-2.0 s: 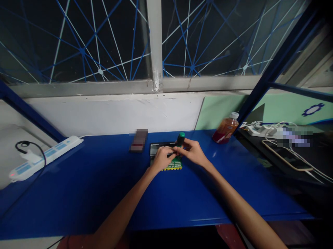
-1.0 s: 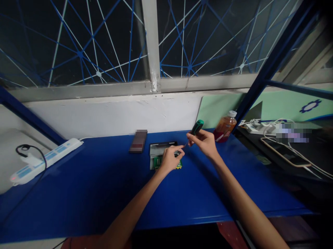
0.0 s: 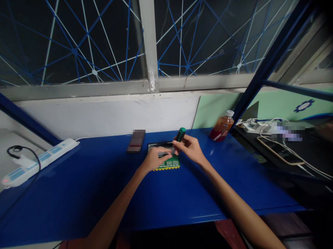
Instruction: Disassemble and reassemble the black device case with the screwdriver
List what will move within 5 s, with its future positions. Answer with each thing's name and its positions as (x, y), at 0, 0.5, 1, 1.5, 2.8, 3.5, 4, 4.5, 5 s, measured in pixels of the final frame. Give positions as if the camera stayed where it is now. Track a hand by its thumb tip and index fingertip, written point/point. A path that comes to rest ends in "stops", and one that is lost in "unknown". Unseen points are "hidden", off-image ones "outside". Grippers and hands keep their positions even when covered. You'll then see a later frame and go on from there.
green and black screwdriver: (178, 139) (169, 144) (168, 146) (168, 147) (167, 149) stops
left hand: (172, 155)/(174, 153) (168, 161)/(170, 161) (167, 161)/(170, 162) (168, 162)/(171, 161) (167, 161)/(168, 163) (168, 162)/(168, 163) (169, 161)/(164, 164) (167, 162)/(167, 163) (168, 162)/(168, 163)
right hand: (175, 143)/(175, 143) (164, 151)/(169, 152) (164, 153)/(166, 153) (165, 155)/(170, 155) (165, 158)/(166, 156) (164, 157)/(169, 158) (163, 158)/(167, 156) (163, 159)/(167, 156) (164, 157)/(166, 156)

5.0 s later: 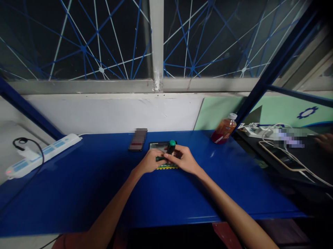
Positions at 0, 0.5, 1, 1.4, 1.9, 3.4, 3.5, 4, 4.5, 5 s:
green and black screwdriver: (171, 149) (171, 149) (171, 148) (171, 148) (172, 148) (170, 143) (174, 141) (180, 137) (198, 128) (180, 136)
left hand: (169, 161)/(169, 162) (169, 160)/(170, 163) (169, 161)/(170, 162) (169, 161)/(171, 162) (170, 161)/(171, 162) (172, 162)/(174, 161) (173, 164)/(173, 163) (176, 159)/(174, 158) (185, 156)/(185, 155) (160, 151)/(162, 151)
right hand: (166, 155)/(168, 155) (166, 155)/(167, 154) (166, 155)/(167, 154) (167, 155)/(167, 153) (167, 156)/(166, 149) (171, 151)/(170, 147) (173, 148)/(173, 145) (179, 143)/(179, 141) (196, 133)/(197, 131) (178, 140)/(180, 139)

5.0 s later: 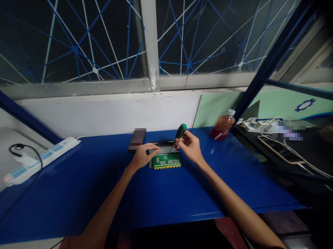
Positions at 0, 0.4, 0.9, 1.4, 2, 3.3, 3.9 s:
green and black screwdriver: (178, 136) (157, 141) stops
right hand: (176, 139)/(178, 139) (158, 147)/(161, 146) (158, 147)/(161, 147) (158, 148)/(161, 147) (157, 147)/(160, 147) (155, 149)/(154, 145) (154, 149)/(157, 148)

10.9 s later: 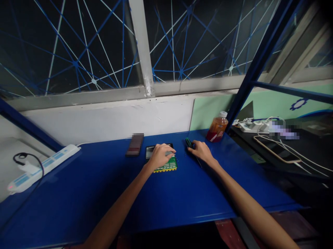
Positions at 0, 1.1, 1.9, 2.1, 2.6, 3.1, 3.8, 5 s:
green and black screwdriver: (191, 147) (186, 148) (182, 149) stops
green circuit board with yellow ports: (166, 165) (166, 165) (164, 164) (164, 164) (163, 159) (163, 155) (162, 137) (161, 146)
left hand: (174, 154)/(176, 154) (155, 173)/(153, 159) (153, 175)/(151, 160) (153, 174)/(151, 160) (151, 166)/(148, 154) (152, 165)/(148, 152) (149, 146)/(145, 132) (149, 150)/(150, 150)
right hand: (189, 148)/(192, 147) (185, 146)/(191, 146) (170, 174)/(176, 159) (171, 173)/(175, 158) (172, 166)/(174, 152) (173, 162)/(174, 148) (171, 143)/(173, 130) (174, 143)/(173, 146)

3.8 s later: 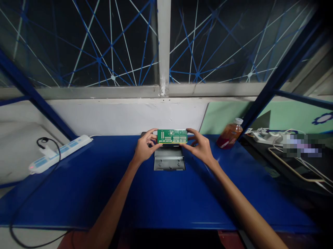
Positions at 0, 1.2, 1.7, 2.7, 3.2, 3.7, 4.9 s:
green circuit board with yellow ports: (172, 137) (171, 146) (170, 149) (169, 149) (170, 149) (170, 149) (169, 153)
left hand: (161, 145)/(158, 130) (160, 148)/(160, 148) (159, 146)/(159, 149) (158, 146)/(154, 155) (159, 146)/(154, 156) stops
right hand: (183, 144)/(186, 131) (186, 144)/(184, 147) (185, 145)/(182, 145) (185, 145)/(183, 146) (185, 144)/(187, 152) (185, 144)/(187, 154) (182, 151)/(188, 162)

